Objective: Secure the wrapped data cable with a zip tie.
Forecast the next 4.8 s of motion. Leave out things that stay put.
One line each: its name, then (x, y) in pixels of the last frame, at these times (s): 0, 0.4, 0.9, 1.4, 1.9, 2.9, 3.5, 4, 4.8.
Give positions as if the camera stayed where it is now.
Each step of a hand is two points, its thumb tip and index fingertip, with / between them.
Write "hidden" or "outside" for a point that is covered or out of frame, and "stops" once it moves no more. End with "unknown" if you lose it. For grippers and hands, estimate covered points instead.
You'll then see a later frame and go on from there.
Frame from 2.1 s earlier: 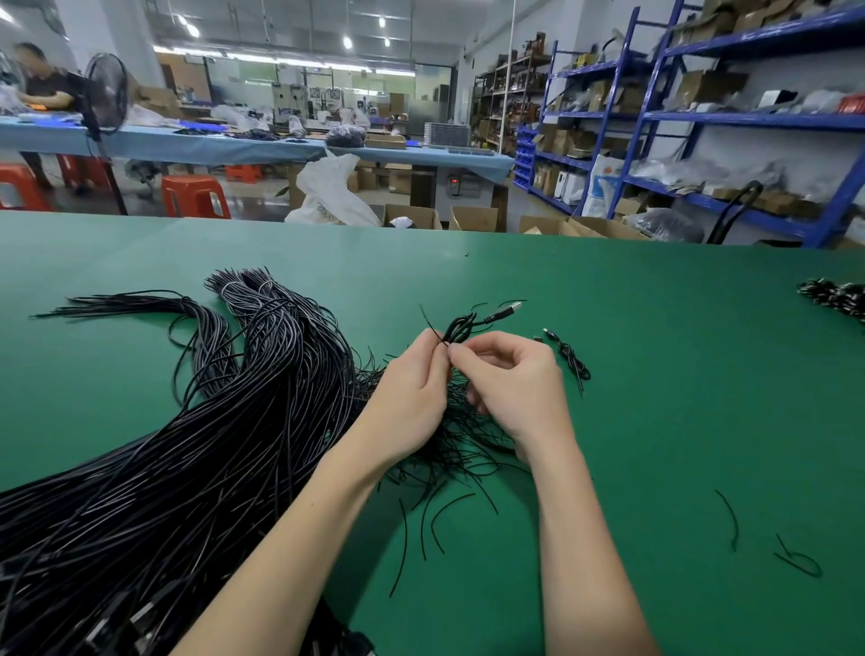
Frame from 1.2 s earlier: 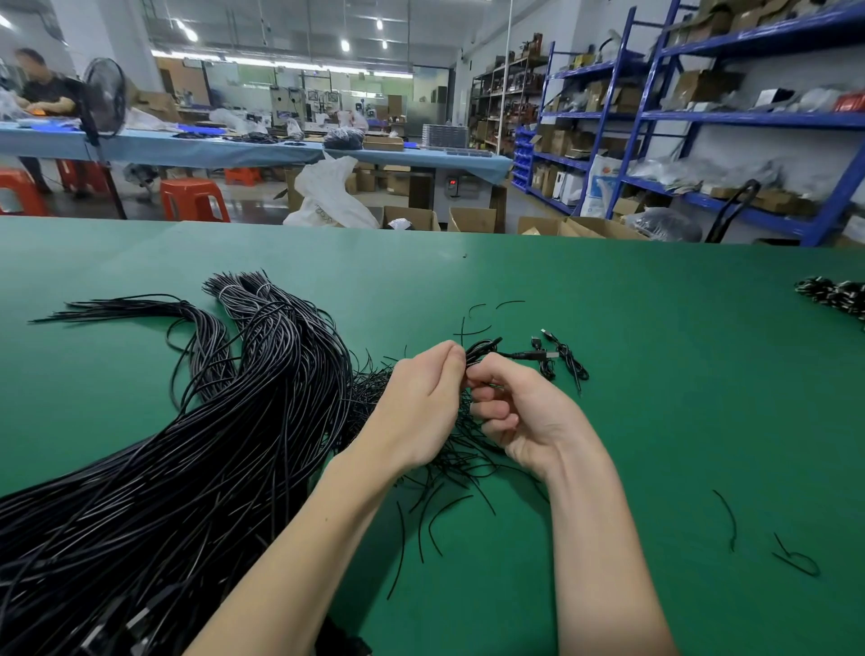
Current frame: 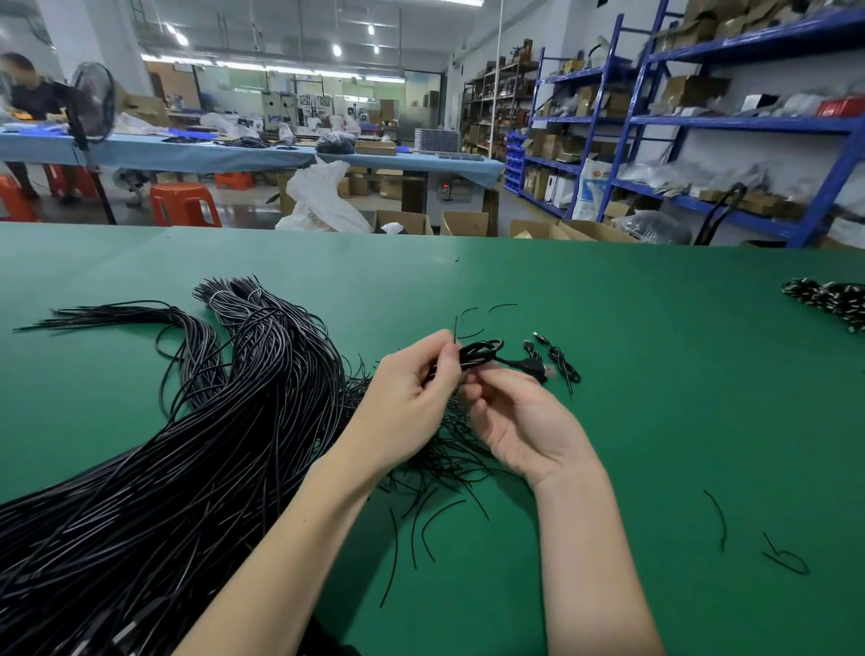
black USB data cable: (466, 357) (463, 351) (456, 359) (440, 342) (434, 331) (437, 329) (444, 330) (458, 335) (442, 330)
short black twist tie: (456, 342) (454, 340) (458, 366) (454, 343) (445, 335) (439, 342) (443, 342) (458, 349) (440, 342)
left hand: (458, 344)/(449, 383) (452, 331)/(449, 379) (452, 339)/(447, 385) (442, 327)/(435, 366) (430, 319)/(427, 352) (416, 316)/(423, 369) (428, 310)/(419, 353) (454, 338)/(448, 367) (433, 329)/(437, 359)
right hand: (470, 368)/(459, 368) (460, 364)/(456, 365) (470, 349)/(462, 341) (458, 328)/(462, 325) (444, 340)/(457, 331) (448, 332)/(452, 331) (451, 333)/(457, 335) (457, 349)/(458, 348) (446, 342)/(446, 348)

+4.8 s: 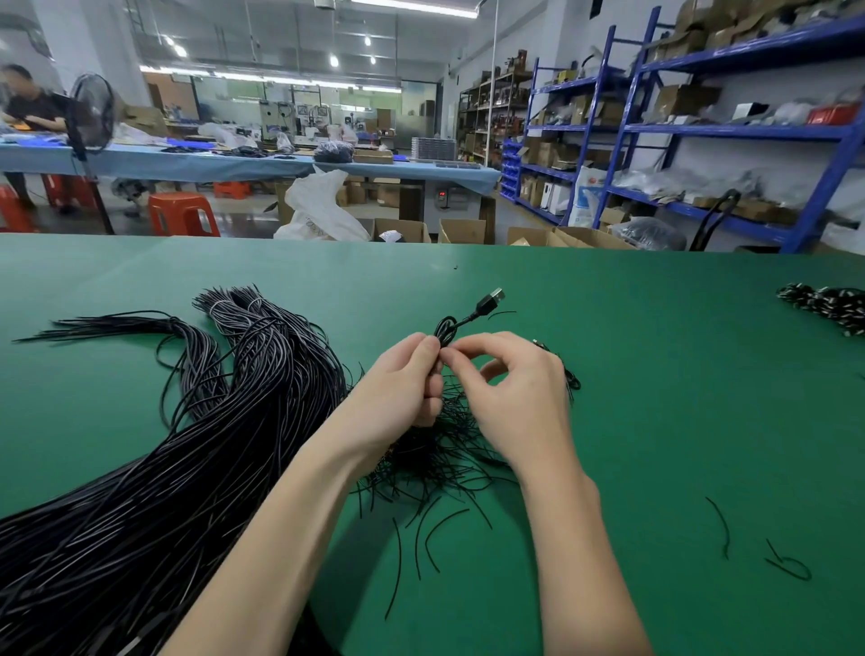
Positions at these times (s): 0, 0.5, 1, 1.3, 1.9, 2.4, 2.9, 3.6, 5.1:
black USB data cable: (443, 338) (454, 326) (449, 364) (454, 362) (428, 361) (436, 375) (415, 373) (416, 389) (412, 372)
short black twist tie: (442, 350) (452, 338) (450, 376) (459, 373) (436, 364) (443, 381) (422, 370) (424, 389) (420, 367)
left hand: (435, 337)/(439, 367) (447, 328)/(442, 359) (448, 374)/(449, 371) (458, 375)/(455, 375) (434, 361)/(445, 376) (438, 380)/(447, 389) (421, 368)/(434, 379) (424, 380)/(424, 398) (418, 368)/(427, 379)
right hand: (448, 350)/(448, 357) (451, 347)/(442, 351) (453, 380)/(449, 382) (457, 381)/(454, 379) (443, 374)/(442, 370) (443, 374)/(440, 383) (425, 378)/(423, 365) (429, 388)/(427, 400) (431, 365)/(429, 368)

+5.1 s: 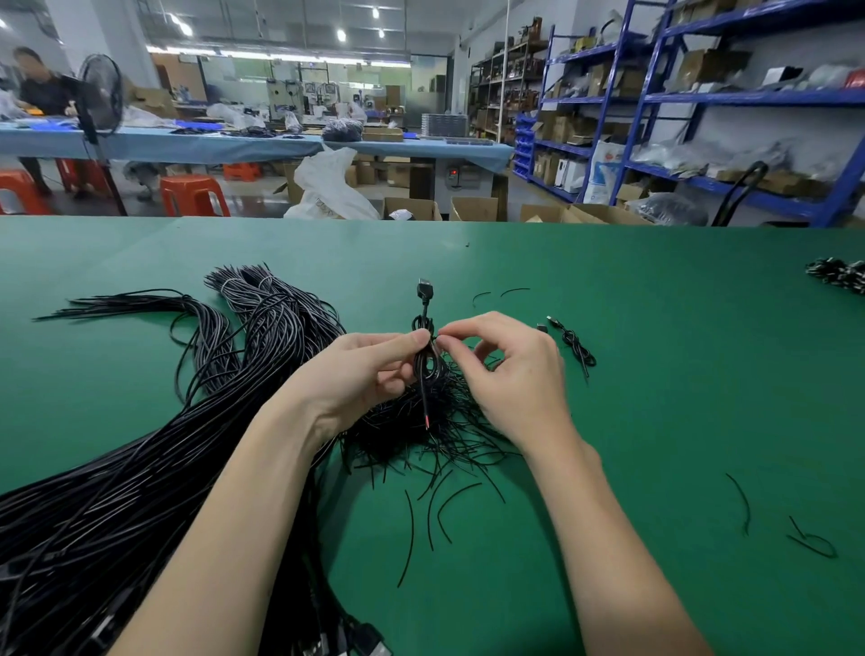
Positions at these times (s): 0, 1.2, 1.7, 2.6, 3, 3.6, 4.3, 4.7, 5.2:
black USB data cable: (424, 344) (412, 349) (423, 338) (429, 336) (429, 341) (437, 338) (442, 355) (450, 359) (520, 334)
short black twist tie: (432, 338) (425, 339) (431, 333) (439, 325) (439, 339) (443, 330) (443, 352) (452, 356) hidden
left hand: (430, 339)/(439, 351) (420, 340)/(434, 354) (427, 336)/(441, 343) (436, 327)/(452, 344) (433, 340)/(440, 353) (436, 330)/(444, 328) (438, 338)/(426, 326) (431, 336)/(426, 327) (435, 384)/(424, 366)
right hand: (443, 337)/(441, 339) (430, 337)/(434, 336) (437, 330)/(438, 336) (445, 326)/(446, 325) (443, 338)/(448, 347) (443, 330)/(446, 326) (441, 362)/(442, 350) (454, 362)/(452, 345) (522, 326)/(527, 323)

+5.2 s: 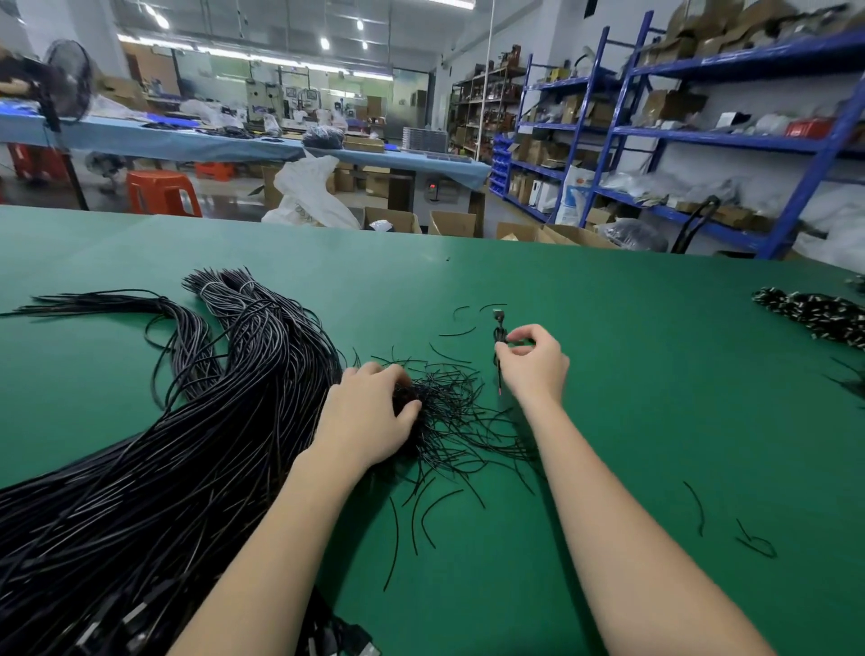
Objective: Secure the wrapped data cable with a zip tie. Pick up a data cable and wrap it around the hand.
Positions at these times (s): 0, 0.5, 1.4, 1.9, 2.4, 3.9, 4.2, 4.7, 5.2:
black USB data cable: (501, 349) (514, 357) (530, 353) (532, 361) stops
black USB data cable: hidden hidden hidden hidden hidden (435, 326) (434, 313) (424, 398) (386, 372)
left hand: (421, 394)/(409, 377) (422, 399)/(412, 381) (428, 405)/(418, 386) (397, 400)/(405, 390) (346, 400)/(326, 386) (422, 338)/(429, 347) (394, 316)/(399, 310) (462, 358)/(453, 394) (389, 310)/(395, 343)
right hand: (503, 341)/(507, 338) (515, 367)/(520, 349) (524, 366)/(540, 348) (413, 395)/(405, 384) (396, 407)/(385, 398) (451, 372)/(443, 389) (429, 376)/(418, 374) (427, 344)/(428, 423) (394, 376)/(388, 378)

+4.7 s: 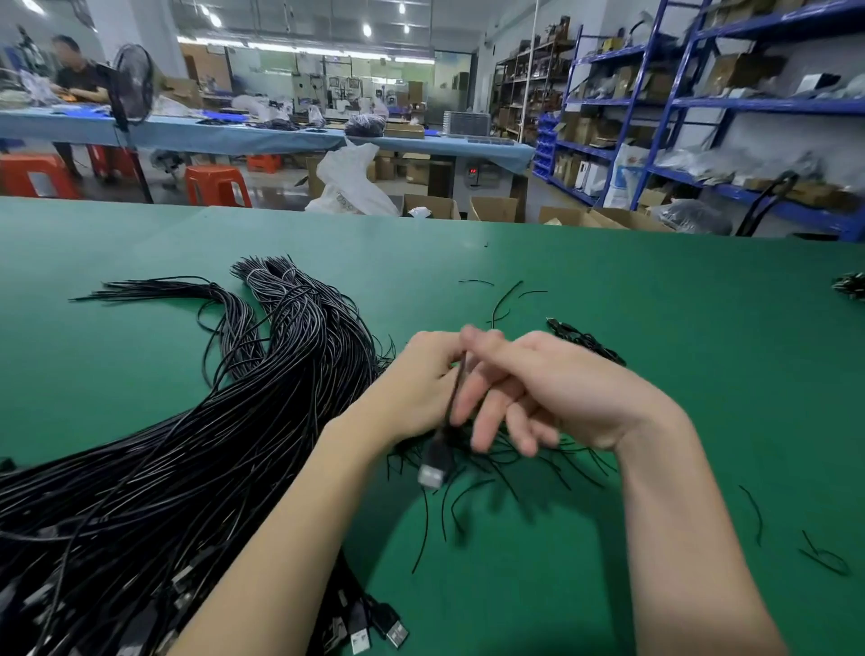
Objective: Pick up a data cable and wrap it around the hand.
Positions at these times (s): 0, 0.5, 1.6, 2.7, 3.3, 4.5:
black USB data cable: (456, 385) (419, 359) (404, 361) (411, 338) (440, 405) (446, 369)
left hand: (496, 346)/(487, 383) (423, 296)/(428, 330) (402, 268)/(477, 297) (396, 268)/(467, 284) (491, 361)/(497, 424) (452, 317)/(487, 372)
right hand: (459, 331)/(459, 412) (426, 363)/(421, 365) (445, 405)/(458, 444) (445, 356)/(425, 377) (468, 374)/(470, 401) (470, 350)/(465, 352)

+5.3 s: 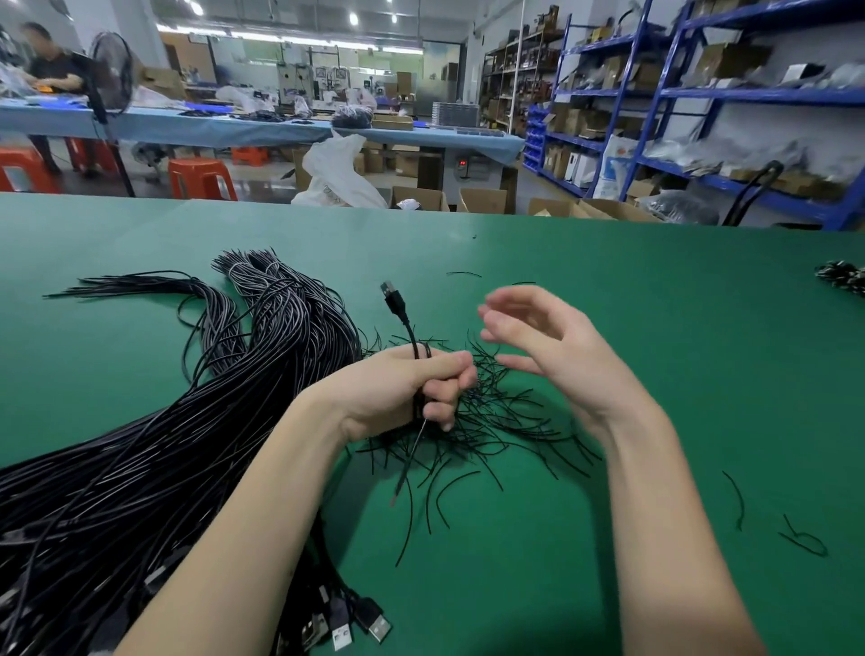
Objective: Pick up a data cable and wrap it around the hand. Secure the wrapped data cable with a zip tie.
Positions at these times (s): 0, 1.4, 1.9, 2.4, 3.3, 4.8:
black USB data cable: (420, 383) (467, 378) (458, 378) (482, 367) (478, 368) (425, 332)
left hand: (475, 359)/(468, 388) (476, 344)/(487, 385) (471, 336)/(482, 362) (490, 362)/(497, 389) (480, 362)/(491, 380) (419, 322)/(432, 340)
right hand: (480, 317)/(479, 311) (467, 330)/(466, 342) (468, 351)/(472, 349) (475, 329)/(471, 343) (477, 342)/(478, 339) (465, 439)/(471, 433)

